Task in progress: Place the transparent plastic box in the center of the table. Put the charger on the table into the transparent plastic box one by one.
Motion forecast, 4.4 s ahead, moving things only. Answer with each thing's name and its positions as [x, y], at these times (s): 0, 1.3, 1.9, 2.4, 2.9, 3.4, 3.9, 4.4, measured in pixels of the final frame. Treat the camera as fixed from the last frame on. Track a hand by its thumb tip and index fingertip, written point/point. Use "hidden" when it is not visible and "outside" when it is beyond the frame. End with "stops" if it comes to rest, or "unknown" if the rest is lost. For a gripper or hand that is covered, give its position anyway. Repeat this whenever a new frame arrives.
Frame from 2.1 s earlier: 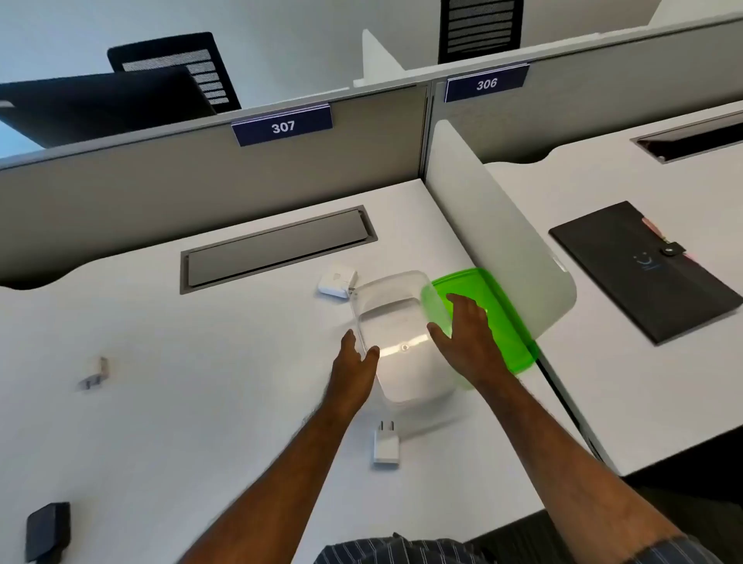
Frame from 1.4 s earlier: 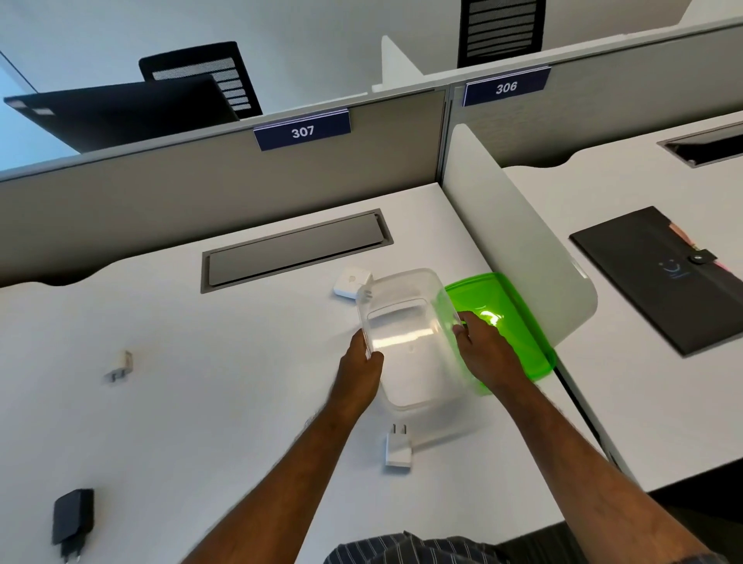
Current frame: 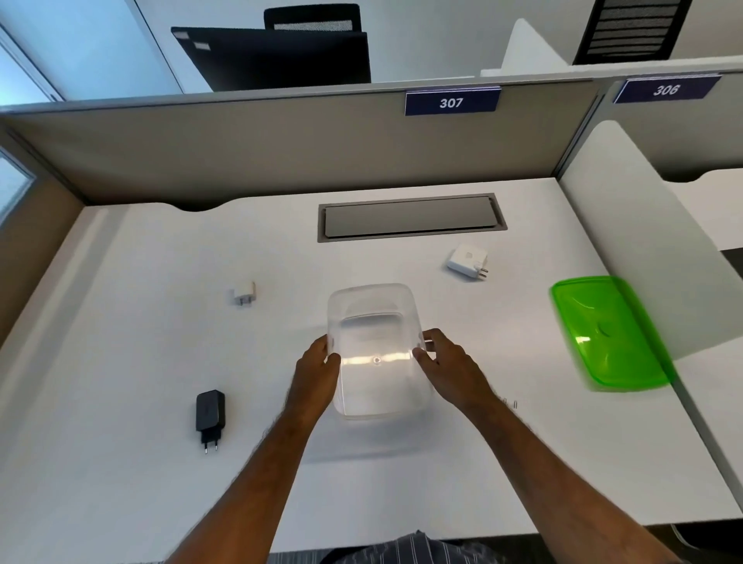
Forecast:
large white square charger: [467, 262] [467, 262] [467, 262] [459, 257] [443, 253] [379, 290] [350, 327] [349, 331]
left hand: [336, 353]/[341, 341] [310, 332]/[295, 306] stops
right hand: [417, 348]/[421, 343] [439, 305]/[443, 301] [452, 280]/[469, 247] [458, 275]/[467, 247] [438, 270]/[449, 236] [380, 312]/[380, 268] [358, 346]/[357, 309] [356, 349]/[353, 314]

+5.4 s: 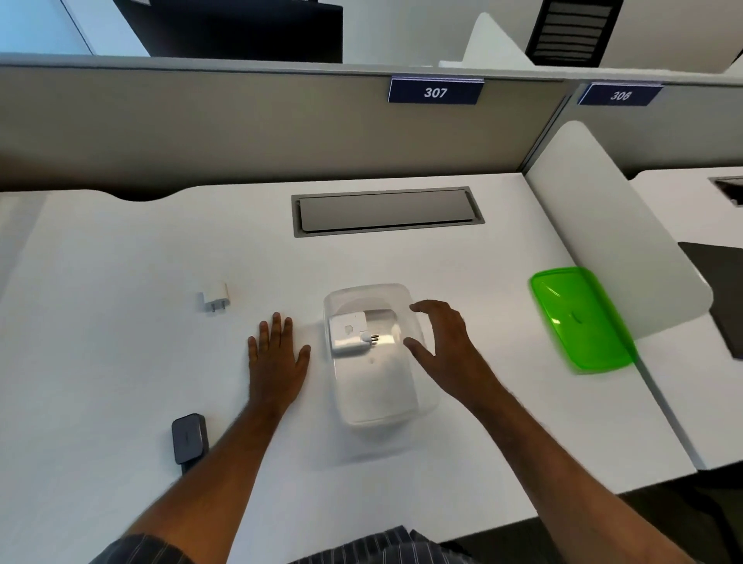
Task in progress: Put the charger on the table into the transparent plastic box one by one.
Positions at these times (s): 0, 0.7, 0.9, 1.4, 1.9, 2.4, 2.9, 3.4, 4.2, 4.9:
white oblong charger: [503, 405] [503, 405] [503, 405] [509, 414] [472, 344] [395, 317] [376, 324] [379, 325] stops
left hand: [302, 348]/[284, 320] [316, 377]/[295, 350] [321, 393]/[300, 363] [322, 412]/[303, 377] [314, 407]/[280, 380] [310, 404]/[279, 378] [310, 404]/[278, 377] [310, 402]/[277, 376] stops
right hand: [413, 342]/[418, 311] [482, 419]/[490, 389] [495, 434]/[494, 394] [506, 431]/[496, 399] [468, 363]/[458, 328] [399, 332]/[383, 305] [384, 326]/[378, 313] [381, 332]/[379, 320] [304, 304]/[303, 291] [252, 283]/[205, 280]

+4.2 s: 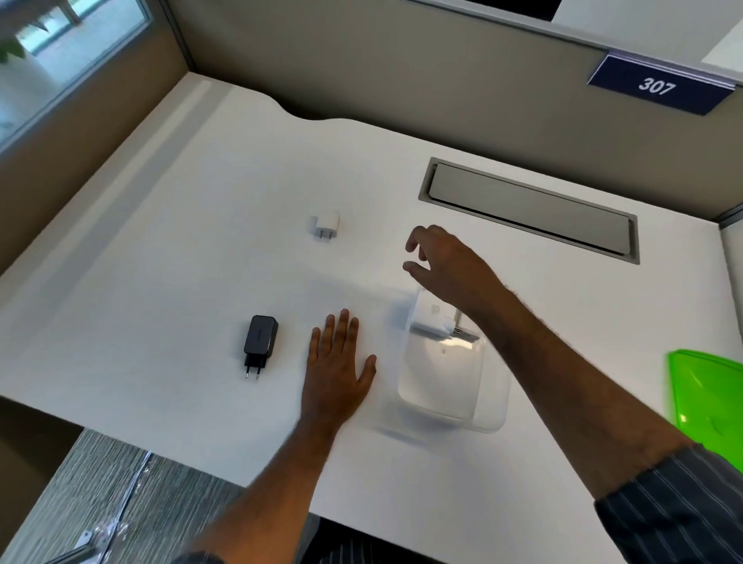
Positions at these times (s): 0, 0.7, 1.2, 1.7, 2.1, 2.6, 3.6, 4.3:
small white cube charger: [326, 224] [326, 224] [326, 227] [342, 215] [405, 235] [446, 327] [415, 343] [420, 338]
right hand: [406, 262]/[410, 250] [363, 225]/[324, 205] [339, 229]/[317, 220] [347, 227]/[344, 204] [402, 254]/[414, 223] [444, 347]/[458, 330] [417, 370]/[422, 355] [428, 362]/[425, 343]

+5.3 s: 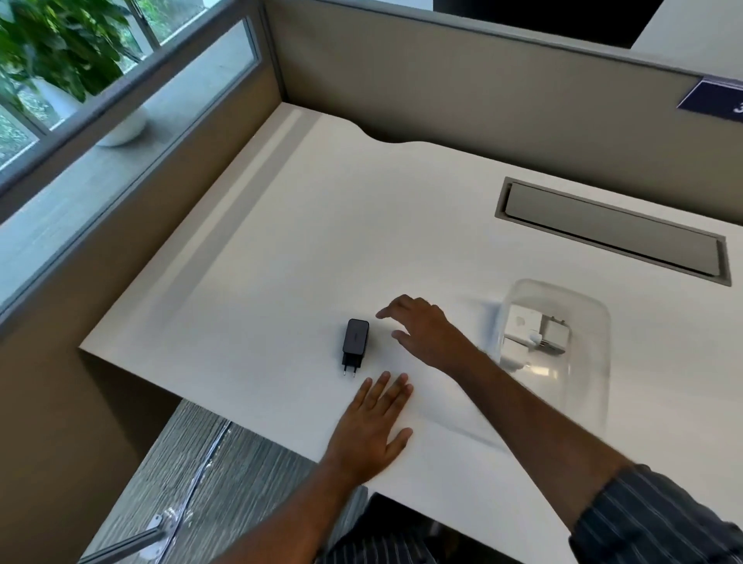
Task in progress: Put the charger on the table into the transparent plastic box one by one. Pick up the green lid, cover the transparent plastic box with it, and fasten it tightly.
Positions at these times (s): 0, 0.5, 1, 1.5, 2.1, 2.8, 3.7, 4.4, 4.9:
black charger: [355, 342] [352, 346] [395, 314] [511, 306] [527, 374] [520, 382] [540, 390] stops
left hand: [407, 424]/[405, 381] [402, 427]/[399, 383] [410, 409]/[409, 371] [432, 378]/[433, 344] [442, 367]/[444, 334] [442, 366]/[444, 334] [558, 334]/[558, 299] outside/[738, 374] outside
right hand: [396, 332]/[379, 315] [375, 337]/[342, 328] [403, 326]/[398, 301] [512, 326]/[520, 299] [539, 391]/[540, 372] [534, 396]/[535, 359] [634, 386]/[648, 360] outside outside

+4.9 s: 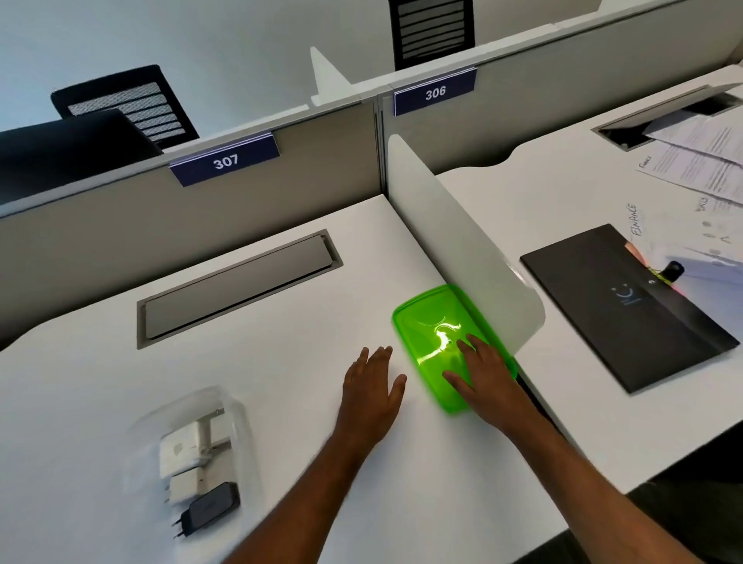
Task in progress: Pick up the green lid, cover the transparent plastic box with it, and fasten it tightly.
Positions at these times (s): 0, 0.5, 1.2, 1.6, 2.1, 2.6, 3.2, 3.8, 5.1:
green plastic lid: [450, 345] [448, 346] [430, 354] [403, 368] [363, 397] [277, 442] [205, 476] [198, 470] [207, 472]
left hand: [401, 373]/[388, 345] [427, 357]/[409, 341] [401, 364]/[393, 344] [354, 388]/[356, 366] [283, 431]/[284, 416] [189, 490]/[185, 484] [103, 531]/[90, 487] [119, 447]/[123, 427] [132, 438]/[134, 421]
right hand: [448, 374]/[464, 344] [457, 372]/[472, 346] [456, 369]/[467, 343] [453, 366]/[444, 344] [412, 398]/[386, 383] [316, 432]/[314, 420] [213, 490]/[229, 445] [195, 480]/[203, 442] [173, 440]/[194, 395]

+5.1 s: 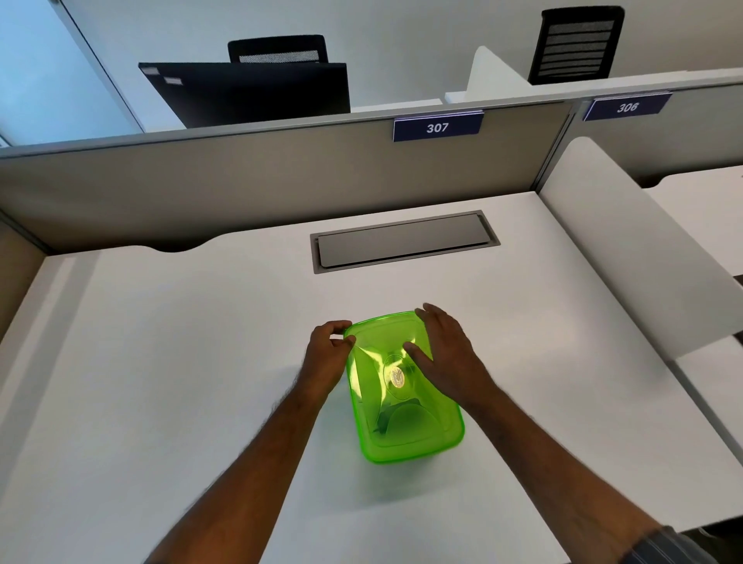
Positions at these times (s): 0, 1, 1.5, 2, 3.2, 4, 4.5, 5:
left hand: [349, 339]/[348, 326] [350, 338]/[349, 325] [353, 354]/[342, 333] [359, 406]/[347, 390] [381, 439]/[375, 477] [379, 442]/[374, 477] [379, 443]/[376, 475] [359, 400]/[349, 424]
right hand: [409, 344]/[421, 313] [398, 347]/[411, 314] [398, 347]/[412, 313] [415, 357]/[427, 328] [445, 427]/[461, 453] [445, 428]/[461, 452] [447, 428]/[460, 453] [442, 383]/[458, 402]

